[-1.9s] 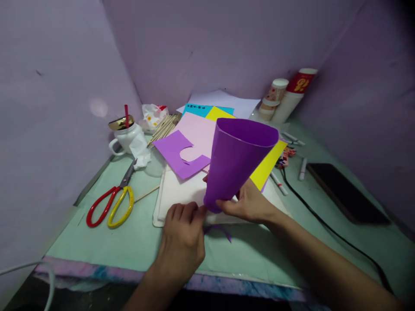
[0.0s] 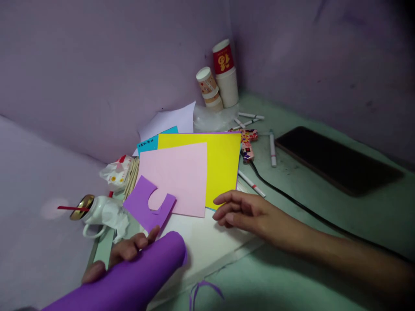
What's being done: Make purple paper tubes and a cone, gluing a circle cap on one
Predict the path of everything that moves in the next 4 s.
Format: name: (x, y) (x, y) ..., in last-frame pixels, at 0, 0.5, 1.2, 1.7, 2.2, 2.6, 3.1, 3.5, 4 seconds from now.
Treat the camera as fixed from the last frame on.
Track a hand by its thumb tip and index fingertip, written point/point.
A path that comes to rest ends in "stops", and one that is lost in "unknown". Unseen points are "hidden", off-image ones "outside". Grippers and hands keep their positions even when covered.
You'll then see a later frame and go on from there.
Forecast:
purple paper cone with circle cap: (120, 283) outside outside outside outside (132, 235) (144, 231) (96, 261) (175, 297)
left hand: (100, 284)/(97, 268) outside/(96, 275) outside/(131, 262) outside/(128, 275) outside/(139, 273) (106, 243)/(135, 213) (129, 235)/(141, 210) (113, 250)/(119, 227) (159, 261)/(145, 266)
right hand: (221, 220)/(215, 207) (191, 230)/(178, 243) (196, 221)/(175, 258) (193, 220)/(176, 257) (194, 220)/(174, 258) (194, 219)/(177, 254) (181, 267)/(171, 234) (170, 254)/(164, 229) (176, 243)/(173, 248)

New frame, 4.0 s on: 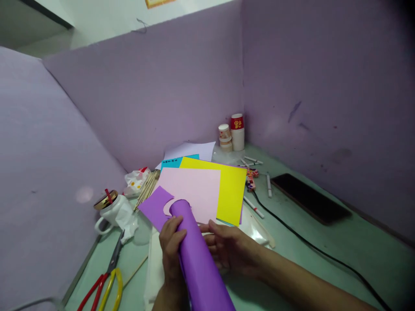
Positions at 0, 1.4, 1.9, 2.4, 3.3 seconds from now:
purple paper cone with circle cap: (200, 263) (227, 272) (223, 269) (225, 269) (227, 278)
left hand: (186, 239)/(182, 234) (203, 232)/(205, 239) (201, 232)/(200, 228) unknown
right hand: (208, 221)/(197, 233) (204, 227)/(193, 246) (204, 258)/(188, 240) (209, 251)/(197, 259) (201, 239)/(192, 257)

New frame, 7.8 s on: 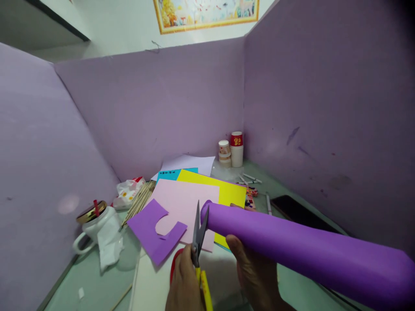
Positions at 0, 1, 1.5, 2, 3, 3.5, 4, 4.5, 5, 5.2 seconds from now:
purple paper cone with circle cap: (308, 251) (301, 251) (303, 243) (300, 243) (299, 238) (298, 238) (299, 217) (299, 236) (299, 241) (300, 244)
left hand: (191, 272)/(189, 244) (193, 274)/(194, 247) (192, 272)/(193, 246) (191, 272)/(189, 242) (185, 275)/(192, 245) (197, 262)/(190, 245) (198, 276)/(197, 249) (194, 278)/(193, 243) (191, 279)/(195, 247) (191, 280)/(195, 248)
right hand: (227, 232)/(249, 209) (228, 239)/(249, 215) (227, 234)/(241, 206) (223, 240)/(234, 209) (230, 240)/(234, 207) (229, 243)/(234, 210) (229, 235)/(238, 202) (225, 239)/(231, 211) stops

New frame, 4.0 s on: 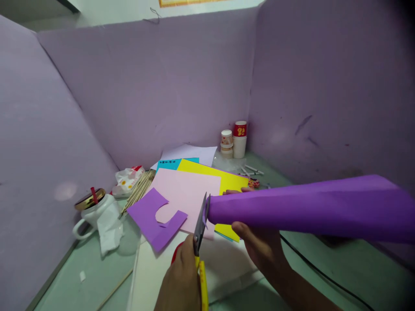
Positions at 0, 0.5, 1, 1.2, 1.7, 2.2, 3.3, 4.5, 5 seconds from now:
purple paper cone with circle cap: (311, 209) (311, 229) (310, 234) (311, 236) (260, 192) (209, 218) (239, 208) (204, 211) (179, 216)
scissors with red and yellow handles: (197, 253) (195, 254) (196, 255) (196, 255) (169, 240) (142, 235) (152, 260) (154, 268) (154, 268)
left hand: (199, 263)/(197, 237) (194, 264)/(193, 232) (191, 265)/(196, 236) (192, 267)/(196, 236) (174, 251)/(175, 229) (148, 242)/(152, 227) (157, 261)/(161, 255) (216, 245)/(197, 213) (217, 241)/(200, 212)
right hand: (233, 225)/(243, 193) (228, 229)/(236, 201) (228, 227)/(236, 202) (229, 227)/(237, 202) (223, 236)/(221, 208) (188, 272)/(185, 254) (207, 262)/(208, 224) unknown

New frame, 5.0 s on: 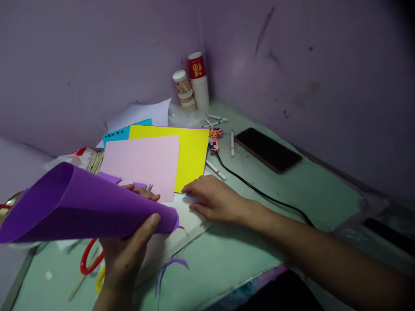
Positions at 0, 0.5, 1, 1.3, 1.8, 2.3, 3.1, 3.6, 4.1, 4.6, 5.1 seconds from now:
purple paper cone with circle cap: (88, 207) (88, 209) (51, 214) (44, 222) (2, 232) (118, 197) (160, 185) (150, 192) (146, 194) (151, 189) (166, 179)
thin curved purple paper trimming: (183, 228) (183, 228) (183, 228) (180, 222) (192, 282) stops
left hand: (159, 212)/(132, 189) (164, 211)/(142, 192) (141, 213)/(120, 194) (123, 219)/(99, 198) (77, 224)/(75, 207) (154, 220)/(125, 195) (137, 222)/(147, 219) (163, 220)/(160, 229) (165, 221)/(164, 217) (167, 218)/(164, 221) (152, 220)/(157, 215)
right hand: (192, 205)/(181, 195) (194, 206)/(182, 197) (178, 230)/(185, 218) (175, 234)/(177, 224) (172, 253)/(179, 249) (123, 260)/(124, 191) (152, 229)/(145, 186) (151, 236)/(143, 207) stops

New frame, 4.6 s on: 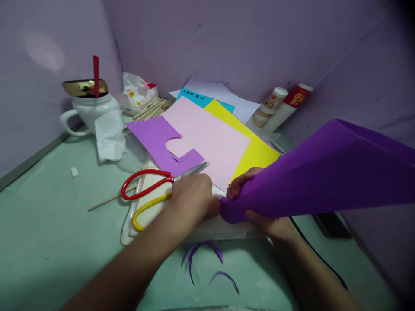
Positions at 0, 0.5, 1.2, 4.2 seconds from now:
purple paper cone with circle cap: (314, 177) (287, 172) (266, 168) (260, 186)
scissors with red and yellow handles: (159, 188) (159, 188) (159, 188) (149, 186)
left hand: (216, 198)/(207, 199) (211, 192)/(213, 191) (249, 190)/(234, 178) (154, 195)/(161, 174)

